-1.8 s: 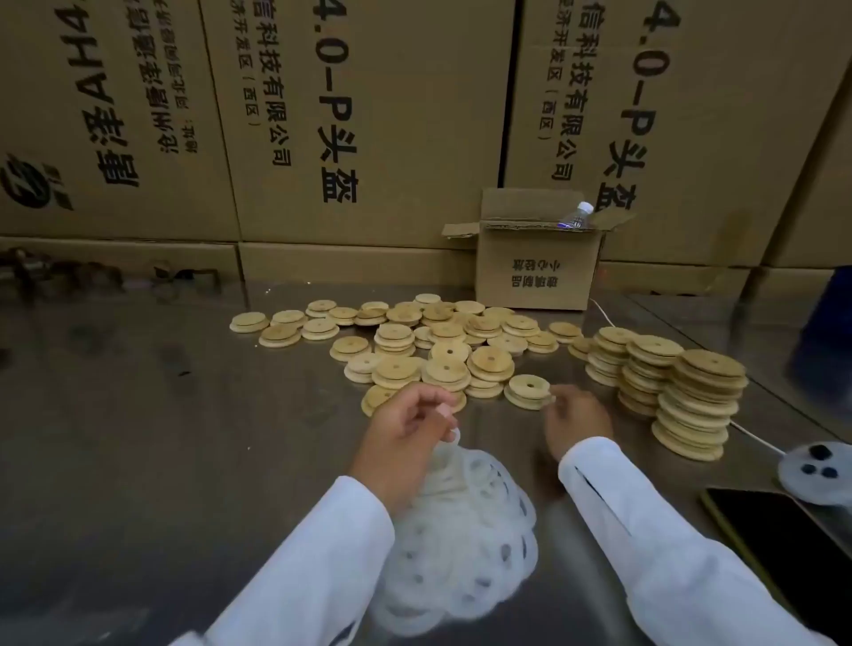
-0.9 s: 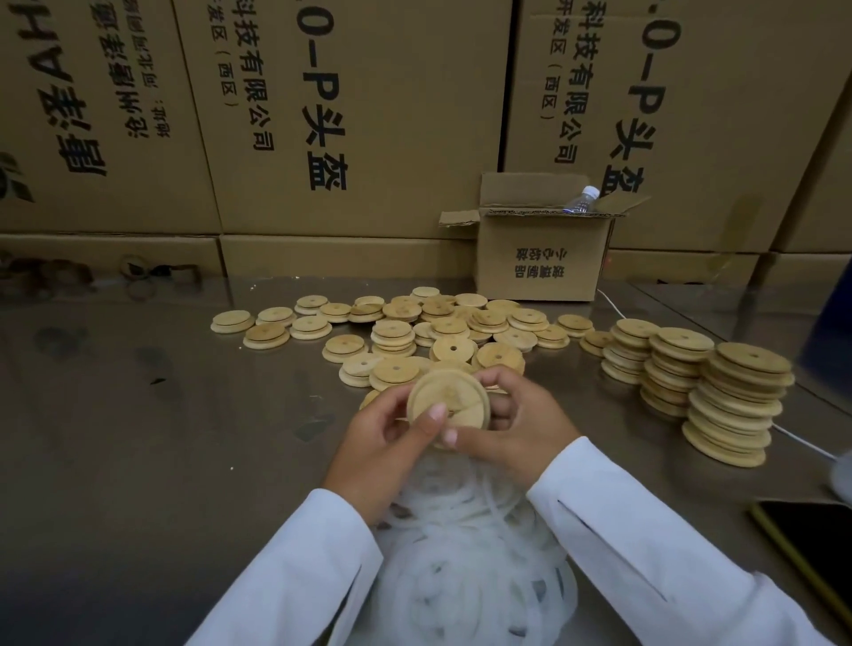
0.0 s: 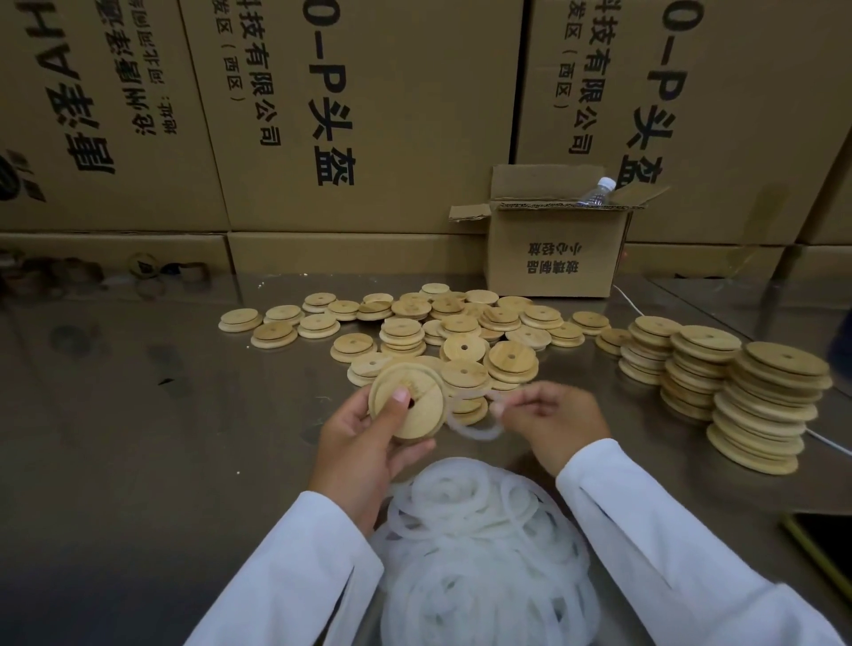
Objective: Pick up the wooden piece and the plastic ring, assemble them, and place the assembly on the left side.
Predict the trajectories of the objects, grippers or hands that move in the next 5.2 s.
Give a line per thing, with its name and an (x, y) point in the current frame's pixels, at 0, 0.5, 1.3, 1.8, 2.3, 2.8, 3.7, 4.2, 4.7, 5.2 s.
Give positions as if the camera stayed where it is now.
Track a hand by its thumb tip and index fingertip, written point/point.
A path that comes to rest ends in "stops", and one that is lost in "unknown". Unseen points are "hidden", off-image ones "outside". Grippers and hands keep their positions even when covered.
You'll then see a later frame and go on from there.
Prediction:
round wooden lid with hole: (407, 402) (435, 412) (445, 413) (438, 400) (443, 409) (438, 418) (422, 407) (430, 421) (427, 414) (433, 417)
translucent white plastic ring: (475, 413) (438, 407) (444, 409) (437, 398) (441, 408) (438, 417) (422, 407) (429, 421) (426, 414) (433, 418)
left hand: (405, 389)/(412, 378) (407, 378)/(440, 382) (427, 395)/(452, 385) (418, 386)/(443, 374) (444, 422)/(440, 391) (452, 419)/(447, 396) (425, 399)/(432, 381) (437, 404)/(443, 395) (424, 398)/(438, 386) (436, 407)/(441, 396)
right hand: (488, 405)/(498, 404) (454, 399)/(466, 395) (471, 385)/(464, 389) (462, 378)/(467, 377) (467, 388)/(466, 390) (462, 392)/(464, 395) (444, 393)/(457, 393) (456, 393)/(461, 405) (457, 387)/(461, 394) (457, 388)/(463, 406)

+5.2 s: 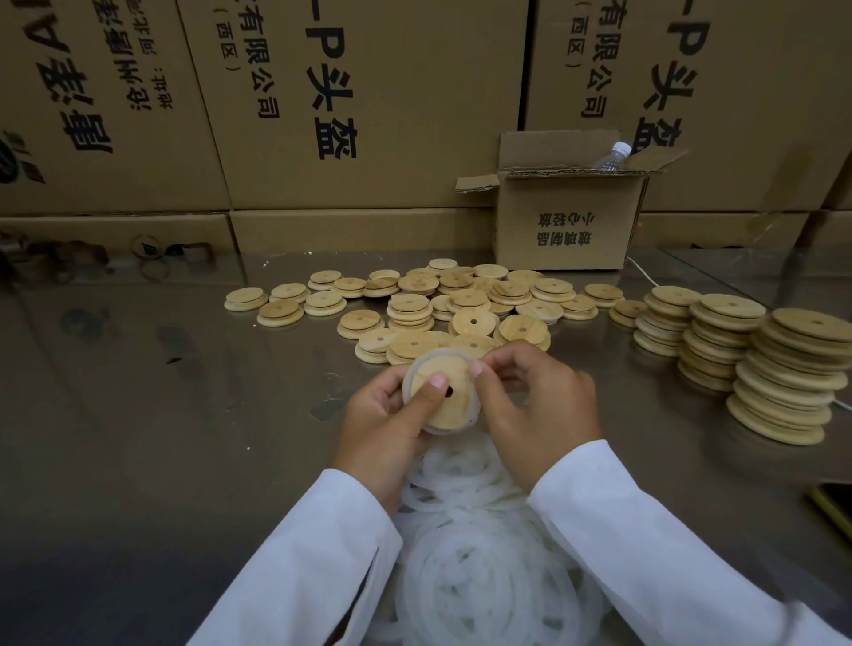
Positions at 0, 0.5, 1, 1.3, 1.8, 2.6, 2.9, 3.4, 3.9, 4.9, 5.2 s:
round wooden lid with hole: (443, 390) (441, 395) (433, 392) (437, 397) (432, 391) (424, 384) (424, 385) (425, 386) (430, 385) (427, 386) (362, 387)
translucent white plastic ring: (443, 390) (441, 394) (433, 392) (437, 397) (432, 391) (424, 384) (424, 385) (426, 386) (430, 385) (427, 388) (360, 388)
left hand: (446, 379)/(451, 369) (447, 382)/(450, 366) (441, 377)/(443, 368) (447, 385)/(442, 373) (433, 378)/(434, 364) (424, 367)/(421, 358) (424, 369)/(419, 362) (426, 371)/(420, 362) (430, 372)/(423, 362) (422, 370)/(433, 360) (361, 363)/(347, 362)
right hand: (468, 360)/(474, 378) (471, 366)/(475, 381) (458, 370)/(463, 377) (467, 368)/(470, 384) (464, 366)/(465, 376) (460, 373)/(460, 381) (460, 374)/(455, 385) (466, 373)/(463, 385) (468, 374)/(466, 386) (459, 372)/(462, 375) (541, 348)/(537, 343)

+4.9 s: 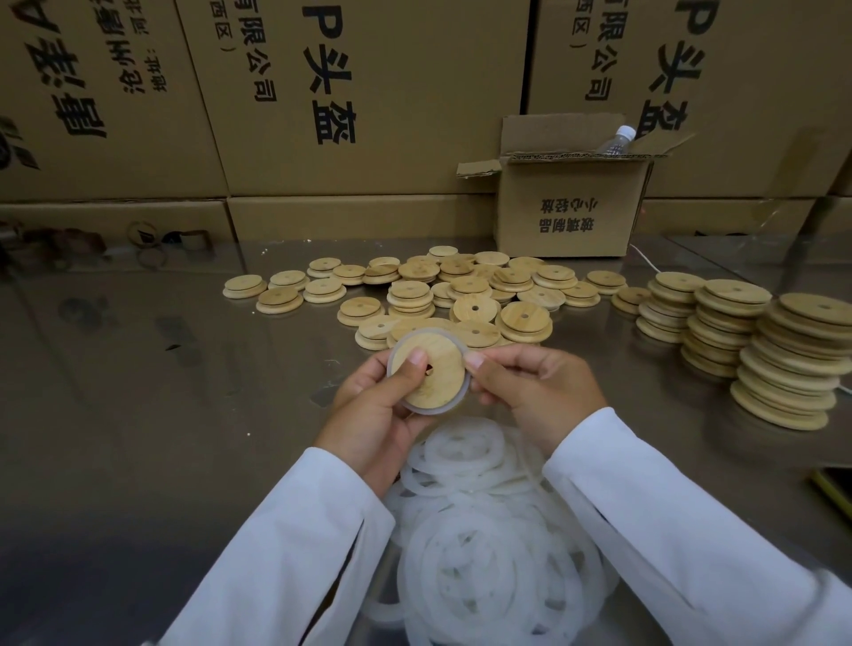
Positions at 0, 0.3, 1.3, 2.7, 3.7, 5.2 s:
round wooden lid with hole: (429, 370) (363, 373) hidden (276, 401) stops
translucent white plastic ring: (429, 372) (361, 374) hidden (276, 399) stops
round wooden lid with hole: (475, 336) (475, 336) (475, 336) (470, 348) (455, 384) (481, 393)
translucent white plastic ring: hidden hidden hidden hidden (531, 427) (482, 387)
left hand: (424, 354)/(434, 345) (361, 348)/(348, 347) (296, 346)/(267, 345) (438, 350)/(422, 341) (438, 364)/(449, 354) (459, 370)/(486, 360)
right hand: (461, 357)/(464, 359) (544, 333)/(540, 328) (531, 366)/(528, 358) (463, 353)/(478, 317) (542, 396)/(535, 388) (505, 350)/(506, 359)

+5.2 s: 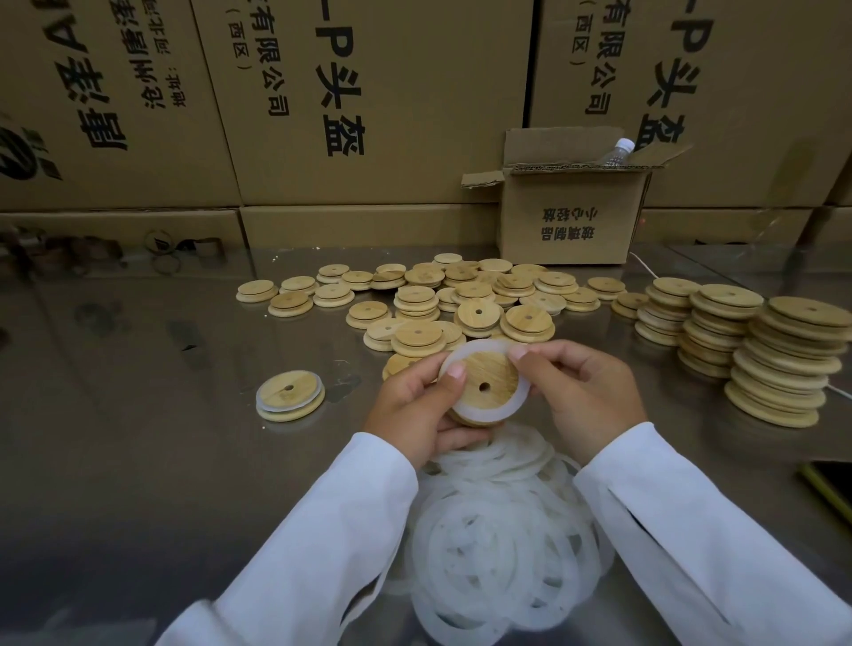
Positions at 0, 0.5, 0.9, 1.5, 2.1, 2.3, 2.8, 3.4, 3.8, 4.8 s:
left hand: (463, 365)/(488, 356) (470, 371)/(489, 357) (466, 366)/(487, 356) (465, 368)/(485, 359) (449, 359)/(476, 349) (463, 360)/(483, 346) (470, 383)/(475, 357) (482, 370)/(470, 352) (471, 374)/(471, 371) (464, 371)/(470, 357)

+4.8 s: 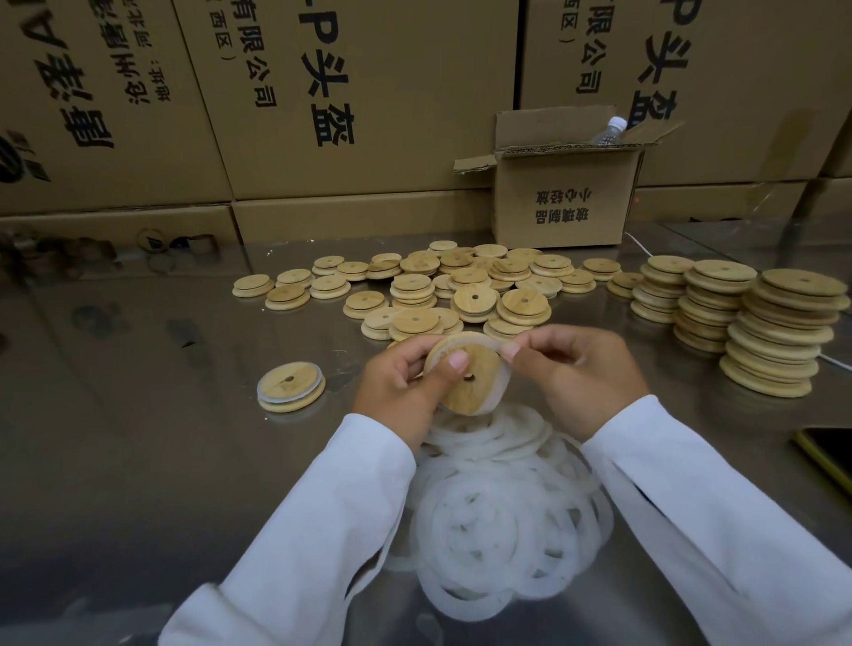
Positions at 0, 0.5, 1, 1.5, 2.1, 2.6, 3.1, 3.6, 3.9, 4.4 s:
translucent white plastic ring: (469, 373) (461, 377) (466, 370) (455, 361) (472, 381) (464, 373) (460, 369) (464, 371) (467, 374) (463, 379)
right hand: (495, 340)/(500, 351) (488, 351)/(493, 358) (499, 341)/(502, 355) (485, 354)/(492, 353) (491, 349)/(494, 358) (488, 346)/(488, 352) (495, 341)/(495, 352) (497, 343)/(497, 352) (499, 348)/(499, 353) (495, 351)/(494, 360)

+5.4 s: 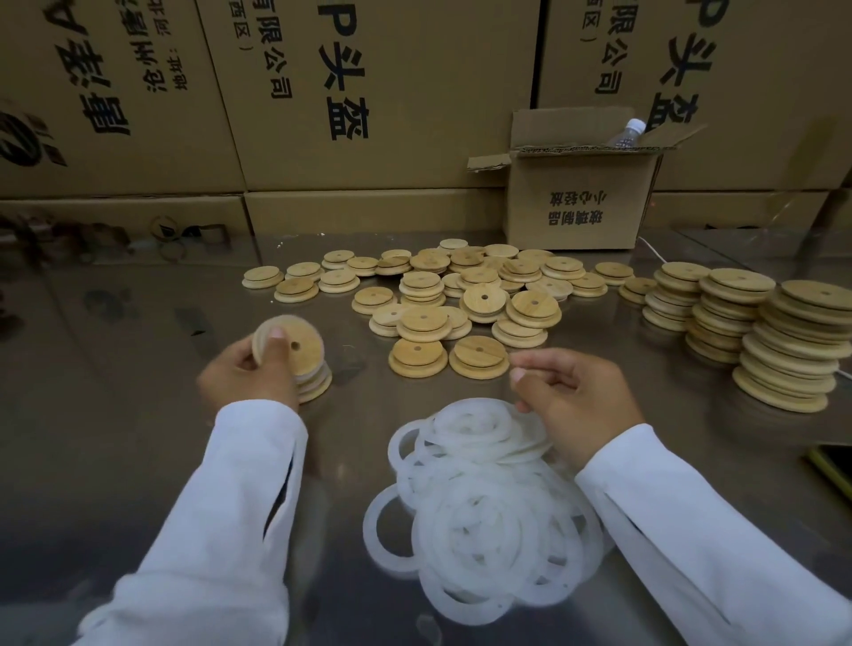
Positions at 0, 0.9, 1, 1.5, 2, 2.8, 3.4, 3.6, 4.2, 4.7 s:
round wooden lid with hole: (289, 348) (293, 365) stops
round wooden lid with hole: (479, 356) (478, 355) (478, 353) (457, 358) (425, 357) (436, 362) (479, 377) (481, 376) (476, 367) (471, 354)
translucent white plastic ring: hidden hidden hidden hidden (467, 417) (471, 371) (481, 370) (481, 368) (477, 364) (473, 351)
left hand: (272, 330)/(268, 329) (452, 368)/(465, 362) (450, 372)/(464, 368) (451, 331)/(459, 345) (412, 334)/(422, 333) (423, 341)/(437, 340) (468, 359)/(488, 345) (468, 357)/(489, 341) (462, 349)/(478, 331) (450, 340)/(471, 320)
right hand: (507, 369)/(501, 357) (467, 353)/(476, 322) (457, 370)/(472, 323) (439, 391)/(445, 314) (486, 399)/(492, 411) (495, 355)/(497, 363) (506, 342)/(504, 340) (504, 343)/(506, 342) (506, 342)/(506, 345) (502, 335)/(503, 336)

